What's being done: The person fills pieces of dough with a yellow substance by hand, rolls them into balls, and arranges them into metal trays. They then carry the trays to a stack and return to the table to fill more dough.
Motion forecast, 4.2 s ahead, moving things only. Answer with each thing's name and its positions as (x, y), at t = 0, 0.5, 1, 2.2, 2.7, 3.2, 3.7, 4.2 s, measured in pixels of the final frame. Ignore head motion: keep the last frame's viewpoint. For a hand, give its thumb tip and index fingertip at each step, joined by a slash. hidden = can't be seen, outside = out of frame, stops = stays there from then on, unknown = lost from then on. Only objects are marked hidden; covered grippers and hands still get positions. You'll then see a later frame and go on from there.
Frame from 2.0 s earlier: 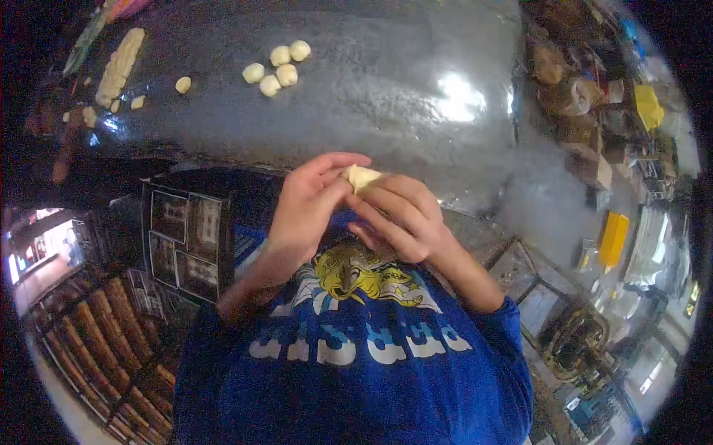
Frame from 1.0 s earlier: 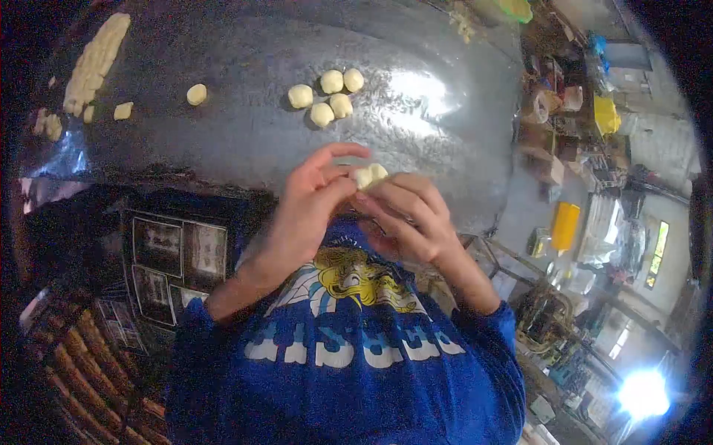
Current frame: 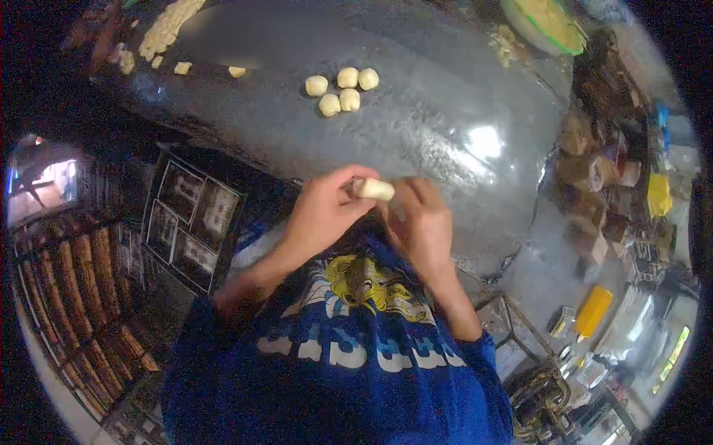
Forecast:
pale dough ball: (374, 189) (372, 103) stops
pale dough ball: (183, 68) (183, 68) (199, 62) hidden hidden hidden (269, 130) (332, 166)
left hand: (371, 202)/(375, 172) (208, 93)/(201, 78) (175, 64)/(181, 62) (180, 85)/(184, 76) (182, 84)/(187, 78) (184, 87)/(188, 80) (252, 111)/(270, 120) (316, 157)/(330, 150)
right hand: (390, 211)/(394, 179) (350, 95)/(358, 84) (183, 60)/(185, 46) outside outside outside (256, 116)/(260, 115) (334, 190)/(323, 167)

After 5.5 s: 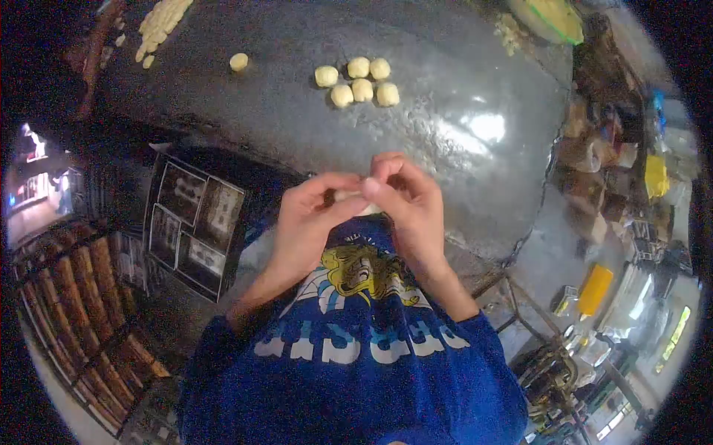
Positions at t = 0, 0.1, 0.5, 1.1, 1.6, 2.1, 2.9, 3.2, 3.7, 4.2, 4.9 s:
pale dough ball: (356, 200) (363, 202) (348, 186) (311, 156) (358, 173) (372, 116) stops
round dough piece: (238, 62) (238, 62) (238, 62) (238, 62) (238, 62) (238, 62) (231, 64) (269, 80) (329, 127) (284, 56) (289, 81)
pale dough piece: (147, 61) (147, 61) (147, 61) (147, 61) (147, 61) (147, 61) (175, 50) (265, 90) (278, 100) (242, 78) (242, 78)
pale dough piece: hidden hidden hidden hidden hidden (138, 55) (138, 55) (138, 55) (138, 55) (148, 53) (266, 90)
left hand: (357, 203)/(361, 179) (362, 201)/(363, 177) (340, 186)/(347, 167) (281, 144)/(292, 134) (343, 163)/(356, 149) (280, 121)/(278, 90) (166, 53)/(167, 47) (258, 86)/(262, 81) (281, 95)/(280, 87) (150, 53)/(143, 39) (247, 95)/(242, 83)
right hand: (362, 194)/(372, 184) (383, 202)/(388, 190) (348, 194)/(348, 168) (290, 133)/(294, 121) (368, 187)/(367, 169) (359, 126)/(368, 102) (214, 72)/(220, 60) (259, 89)/(255, 67) (319, 122)/(318, 118) (268, 46)/(270, 44) (275, 83)/(272, 76)

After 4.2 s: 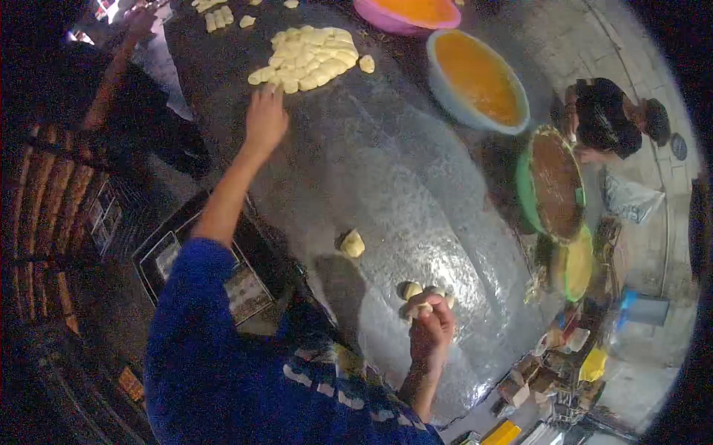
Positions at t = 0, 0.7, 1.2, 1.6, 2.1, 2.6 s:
round dough piece: (421, 310) (406, 318) (375, 313) (357, 296) (377, 298) (401, 317)
pale dough piece: (269, 89) (376, 293) (327, 295) (339, 283) (247, 286) (362, 309)
left hand: (278, 108)/(283, 82) (369, 302)/(370, 287) (319, 307)/(324, 297) (345, 287)/(351, 283) (263, 317)/(264, 301) (378, 328)/(378, 312)
right hand: (424, 312)/(422, 300) (402, 324)/(402, 314) (377, 318)/(376, 310) (357, 304)/(353, 295) (385, 303)/(378, 293) (378, 331)/(384, 318)

